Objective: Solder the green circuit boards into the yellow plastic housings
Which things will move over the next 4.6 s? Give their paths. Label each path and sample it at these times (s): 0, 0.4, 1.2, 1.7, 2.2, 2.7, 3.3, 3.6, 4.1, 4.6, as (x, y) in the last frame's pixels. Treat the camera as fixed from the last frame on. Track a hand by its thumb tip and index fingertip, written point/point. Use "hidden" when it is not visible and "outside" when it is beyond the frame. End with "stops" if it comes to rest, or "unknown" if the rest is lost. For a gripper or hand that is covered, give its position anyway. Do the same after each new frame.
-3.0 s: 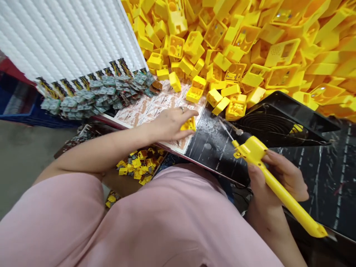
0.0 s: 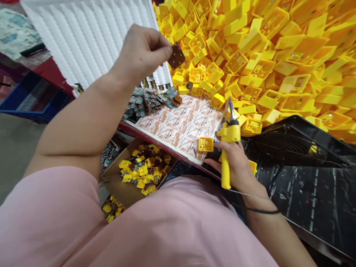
yellow soldering gun: (228, 141) (238, 151) (264, 174) (293, 187) (263, 198) (271, 204) (271, 194) (261, 194) (266, 200) (275, 183)
green circuit board with wires: (176, 56) (190, 144) (191, 148) hidden hidden hidden hidden hidden hidden hidden
left hand: (177, 51)/(175, 60) (185, 140)/(189, 141) (195, 133)/(195, 133) (201, 147)/(200, 148) (200, 149)/(196, 150) (203, 148)/(197, 148) (200, 142)/(201, 141) (201, 144)/(201, 143) (203, 143)/(199, 143) (204, 143)/(201, 144)
right hand: (209, 154)/(212, 145) (214, 162)/(219, 154) (241, 178)/(246, 170) (317, 188)/(292, 167) (243, 188)/(253, 191) (248, 194)/(254, 197) (249, 182)/(269, 171) (239, 182)/(250, 187) (243, 184)/(251, 188) (255, 181)/(272, 168)

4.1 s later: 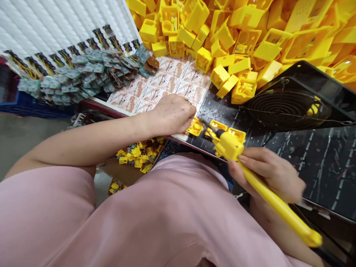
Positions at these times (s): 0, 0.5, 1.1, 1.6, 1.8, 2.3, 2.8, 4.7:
yellow soldering gun: (248, 171) (260, 152) (234, 119) (233, 121) (233, 121) (237, 121) (257, 130) hidden
yellow plastic housing: (236, 136) (236, 136) hidden hidden hidden (221, 135) (232, 136) (234, 137)
yellow plastic housing: (216, 130) (216, 130) (212, 128) (211, 130) (211, 129) (206, 128) stops
green circuit board with wires: hidden hidden hidden outside (130, 15) (164, 89) (183, 130) (183, 130)
right hand: (226, 156)/(233, 160) (240, 152)/(258, 136) (211, 136)/(212, 123) (209, 137)/(212, 123) (209, 137)/(211, 124) (212, 138)/(217, 123) (220, 142)/(234, 126) unknown

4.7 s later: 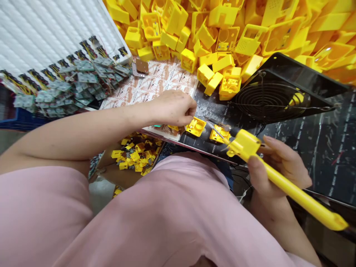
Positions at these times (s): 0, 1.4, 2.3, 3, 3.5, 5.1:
yellow soldering gun: hidden (260, 165) (251, 147) (216, 119) (214, 115) (260, 169)
yellow plastic housing: (174, 128) (174, 128) (183, 121) (178, 123) (183, 124) hidden
green circuit board with wires: (157, 127) (157, 127) (178, 131) (175, 120) hidden hidden
left hand: (186, 117)/(187, 119) (186, 118)/(185, 120) (184, 133)/(184, 120) (168, 119)/(173, 113) (181, 129)/(181, 129) (190, 121)/(188, 125)

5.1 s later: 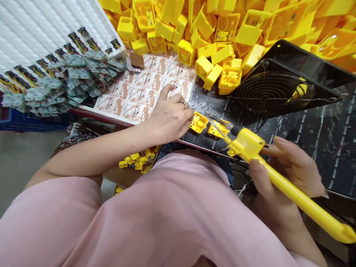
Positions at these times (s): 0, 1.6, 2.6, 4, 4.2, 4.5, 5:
yellow soldering gun: (263, 165) (256, 168) (250, 175) hidden (278, 162) (257, 143) (239, 119)
left hand: (189, 117)/(187, 122) (188, 118)/(185, 119) (188, 117)/(185, 121) (188, 120)/(187, 121) (187, 118)/(188, 115) (188, 131)/(196, 106) (136, 135)/(140, 107)
right hand: (250, 157)/(276, 137) (237, 161)/(238, 154) (231, 166)/(232, 170) unknown

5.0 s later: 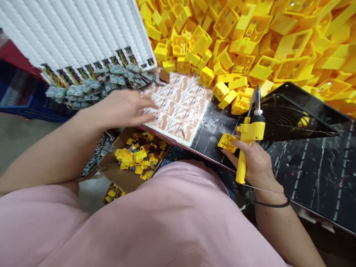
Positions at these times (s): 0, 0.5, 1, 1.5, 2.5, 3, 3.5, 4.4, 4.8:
yellow soldering gun: (248, 137) (243, 131) (241, 133) (239, 132) (247, 139) (234, 133) (232, 127) (231, 126) (234, 124)
yellow plastic housing: (228, 143) (222, 136) (222, 137) (220, 137) (225, 142) (221, 142) hidden hidden (222, 141)
yellow plastic housing: hidden hidden (205, 125) (187, 120) (209, 137) (209, 137) (212, 138) (212, 137) (212, 134)
small bunch of green circuit boards: hidden hidden hidden hidden hidden outside (190, 128) (192, 127) (193, 129)
left hand: (156, 138)/(161, 114) (185, 74)/(167, 52) (217, 121)/(205, 126) (192, 123)/(185, 106) (158, 82)/(168, 75) outside/(136, 16) (185, 118)/(183, 123) (185, 113)/(182, 117) (199, 115)/(201, 117)
right hand: (224, 148)/(229, 141) (218, 143)/(223, 136) (217, 143)/(224, 135) (215, 143)/(220, 133) (219, 148)/(227, 136) (212, 144)/(216, 133) (207, 144)/(214, 128) (210, 142)/(214, 130) (207, 141)/(215, 125)

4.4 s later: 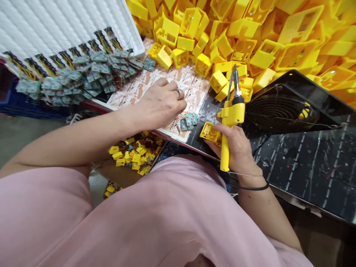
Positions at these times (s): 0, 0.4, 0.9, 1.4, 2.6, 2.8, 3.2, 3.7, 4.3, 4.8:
yellow soldering gun: (230, 121) (233, 118) (235, 123) (297, 172) (255, 184) (267, 182) (273, 176) (266, 170) (255, 174) (256, 174)
yellow plastic housing: hidden (220, 136) (221, 139) (229, 139) stops
small bunch of green circuit boards: (189, 122) (190, 124) (189, 127) (190, 130) hidden hidden (195, 121) stops
left hand: (181, 107)/(178, 112) (196, 109)/(198, 111) (199, 118)/(200, 121) (197, 122)/(198, 124) (198, 127)/(195, 129) (200, 127)/(196, 128) (199, 127)/(203, 118) (202, 122)/(203, 124) (202, 125)/(199, 127) (202, 124)/(199, 127)
right hand: (208, 137)/(212, 125) (205, 136)/(213, 120) (206, 138)/(216, 124) (287, 170)/(300, 145) (233, 172)/(242, 178) (256, 174)/(252, 181) (249, 164)/(272, 154) (247, 162)/(282, 152) (234, 162)/(246, 169) (234, 162)/(248, 167)

